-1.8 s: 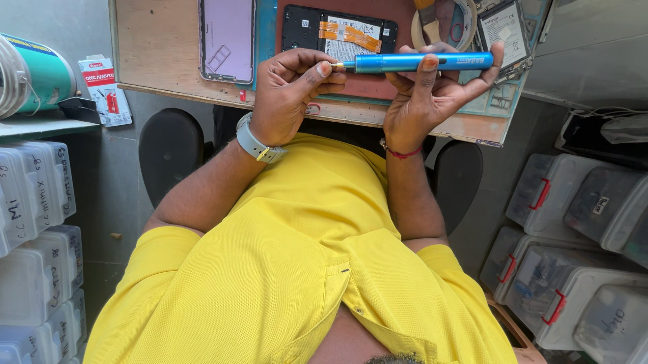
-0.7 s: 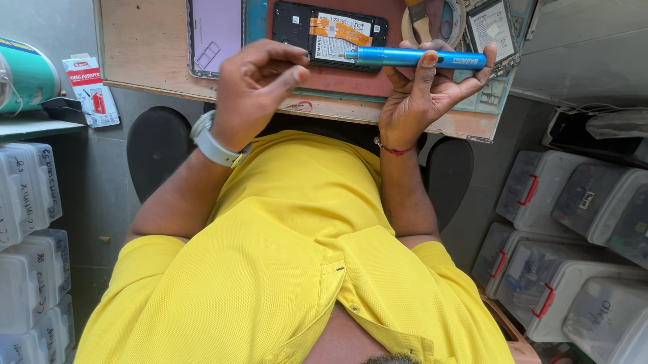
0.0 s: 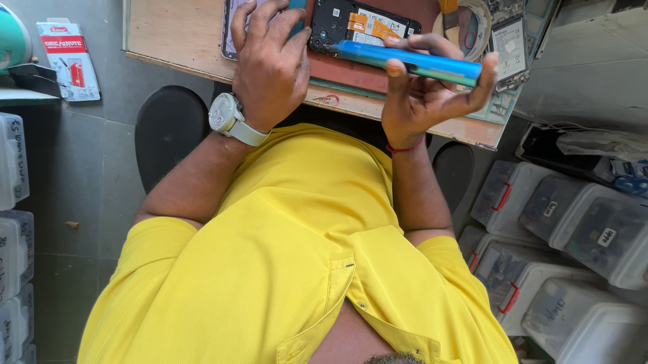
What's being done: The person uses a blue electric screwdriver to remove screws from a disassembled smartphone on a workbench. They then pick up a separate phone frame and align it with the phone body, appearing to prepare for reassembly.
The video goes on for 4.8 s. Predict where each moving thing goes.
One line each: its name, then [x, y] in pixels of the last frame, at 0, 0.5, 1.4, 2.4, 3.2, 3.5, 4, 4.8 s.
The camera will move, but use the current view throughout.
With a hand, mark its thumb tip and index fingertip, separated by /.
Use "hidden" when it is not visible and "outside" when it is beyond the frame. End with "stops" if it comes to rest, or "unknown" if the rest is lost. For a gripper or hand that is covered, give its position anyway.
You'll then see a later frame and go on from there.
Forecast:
blue electric screwdriver: [407, 62] [379, 56] [335, 36] [338, 27] [346, 25] [400, 28] [467, 60] [495, 86]
left hand: [296, 53]/[303, 34] [293, 55]/[303, 32] [297, 55]/[304, 34] [297, 55]/[309, 32] [298, 54]/[310, 34] [298, 53]/[309, 31] [304, 55]/[311, 44] [305, 52]/[307, 47]
right hand: [396, 64]/[494, 62] [364, 61]/[448, 47] [315, 48]/[347, 13] [325, 37]/outside [332, 36]/outside [400, 31]/[483, 8] [470, 57]/[563, 54] [497, 83]/[574, 90]

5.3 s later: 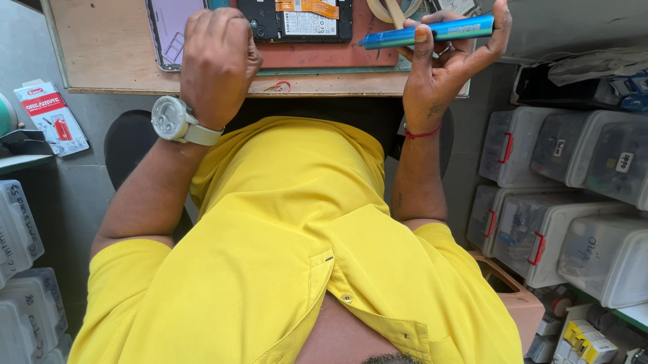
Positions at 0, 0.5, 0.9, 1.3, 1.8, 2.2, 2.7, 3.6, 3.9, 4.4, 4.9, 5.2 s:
blue electric screwdriver: [428, 33] [425, 46] [378, 60] [372, 62] [371, 66] [372, 63] [376, 62] [388, 59] [404, 40] [400, 40] [391, 36] [379, 20]
left hand: [237, 41]/[242, 34] [290, 53]/[276, 47] [272, 41]/[261, 37] [270, 40]/[260, 37] [273, 42]/[263, 38] [278, 45]/[263, 41] [273, 39]/[263, 34] [267, 32]/[270, 34] [304, 67]/[300, 39] [301, 66]/[299, 28] stops
right hand: [422, 29]/[500, 14] [427, 43]/[514, 35] [379, 63]/[474, 51] [367, 70]/[458, 63] [365, 74]/[453, 70] [368, 69]/[452, 59] [372, 67]/[463, 58] [389, 63]/[478, 56] [392, 43]/[482, 36] [387, 41]/[467, 33] [378, 39]/[446, 25] [368, 24]/outside

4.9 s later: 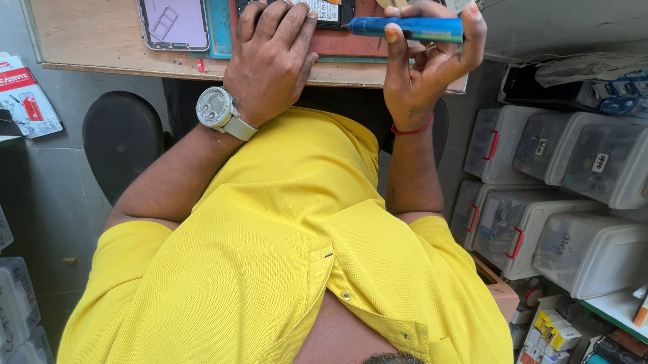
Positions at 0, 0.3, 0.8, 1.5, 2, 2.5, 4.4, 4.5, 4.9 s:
blue electric screwdriver: [405, 28] [393, 10] [384, 9] [382, 8] [384, 8] [383, 8] outside outside outside
right hand: [390, 31]/[466, 20] [379, 14]/outside [380, 8]/outside [380, 13]/outside outside [393, 2]/outside [449, 3]/outside [428, 2]/[532, 8] outside

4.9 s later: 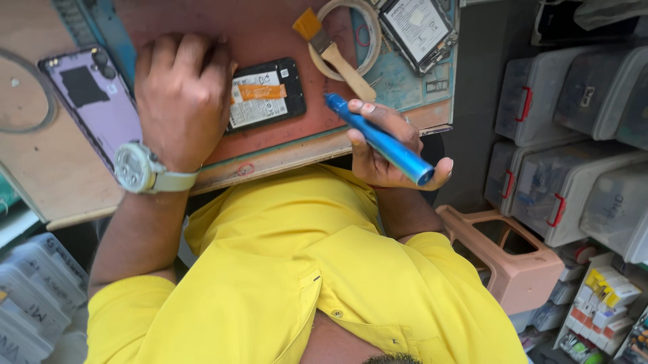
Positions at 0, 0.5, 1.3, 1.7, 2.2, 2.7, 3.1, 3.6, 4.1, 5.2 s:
blue electric screwdriver: [379, 139] [389, 110] [496, 241] [359, 299] [324, 266] [271, 223] [183, 265] stops
lilac phone back cover frame: [93, 106] [93, 106] [93, 106] [93, 106] [93, 106] [93, 106] [93, 106] [177, 118] [222, 121] [194, 160]
small lilac SIM tray: [131, 176] [131, 176] [131, 176] [131, 176] [131, 176] [131, 176] [131, 176] [181, 176] [248, 173] hidden
left hand: [225, 69]/[221, 51] [236, 73]/[229, 52] [246, 108]/[238, 97] [247, 139]/[217, 94] [117, 153]/[71, 136] [93, 163]/[59, 157] [96, 165]/[64, 178] [144, 219]/[121, 243] [161, 226]/[123, 204] [195, 227]/[147, 154]
right hand: [349, 132]/[442, 159] [347, 122]/[438, 149] [433, 127]/[541, 165] [371, 155]/[458, 181] [385, 157]/[429, 159] [335, 133]/[350, 139] [298, 155]/[302, 151] [206, 175]/[192, 131] [240, 179]/[227, 140] [251, 180]/[246, 178]

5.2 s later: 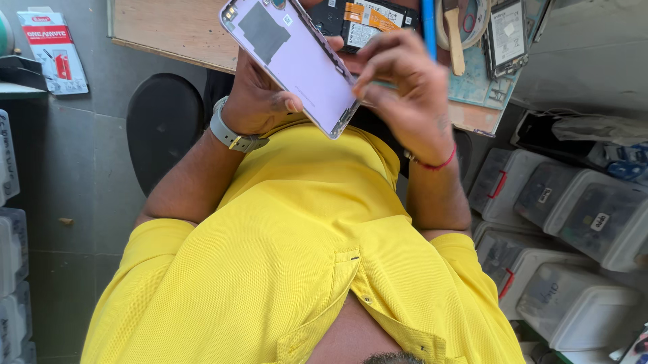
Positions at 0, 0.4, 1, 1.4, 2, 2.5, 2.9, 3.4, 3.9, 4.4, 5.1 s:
lilac phone back cover frame: [291, 63] [285, 50] [292, 54] [295, 55] [303, 58] [308, 65] [308, 64] [314, 67] [318, 66] stops
left hand: [299, 103]/[293, 15] [295, 95]/[268, 6] [308, 100]/[272, 0] [312, 105]/outside [315, 107]/outside [322, 111]/outside [323, 113]/[273, 0] [329, 116]/outside [337, 120]/outside [338, 124]/[277, 4] [335, 119]/[275, 1]
right hand: [366, 81]/[369, 74] outside [335, 69]/[321, 57] [336, 72]/[336, 60] [349, 59]/[379, 47] [375, 53]/[400, 30] [368, 52]/[397, 32] [343, 45]/[379, 24] [329, 41]/[361, 9] [327, 43]/[358, 8] [331, 43]/[352, 17]

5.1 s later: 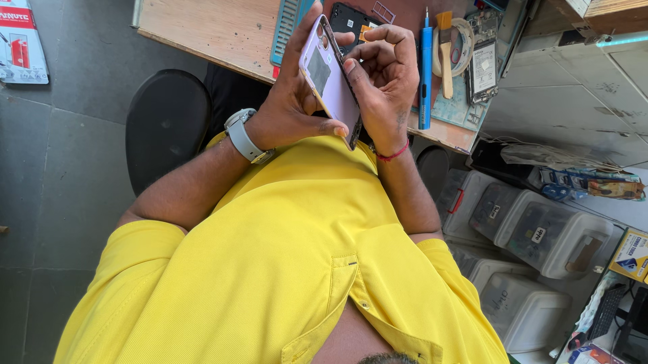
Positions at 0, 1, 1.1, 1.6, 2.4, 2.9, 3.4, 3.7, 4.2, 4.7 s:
lilac phone back cover frame: [331, 83] [329, 85] [329, 83] [327, 81] [312, 68] [308, 70] [318, 77] [319, 80] [323, 75] [326, 77]
black phone body with orange flex cable: [360, 29] [360, 29] [360, 29] [360, 29] [376, 52] [393, 57] [400, 72] [399, 71] [371, 56] [346, 72]
left hand: [346, 131]/[309, 16] [346, 132]/[310, 19] [345, 129]/[307, 18] [341, 126]/[302, 19] [325, 106]/[290, 14] [320, 107]/[292, 15] [326, 115]/[303, 27] [328, 116]/[306, 28] [337, 111]/[299, 20] [343, 112]/[303, 14]
right hand: [348, 61]/[370, 40] [349, 64]/[369, 40] [356, 61]/[375, 37] [379, 55]/[383, 43] [385, 78]/[408, 30] [412, 79]/[411, 61] [419, 95]/[410, 65] [417, 95]/[407, 65] [384, 104]/[399, 71] [361, 109]/[369, 77]

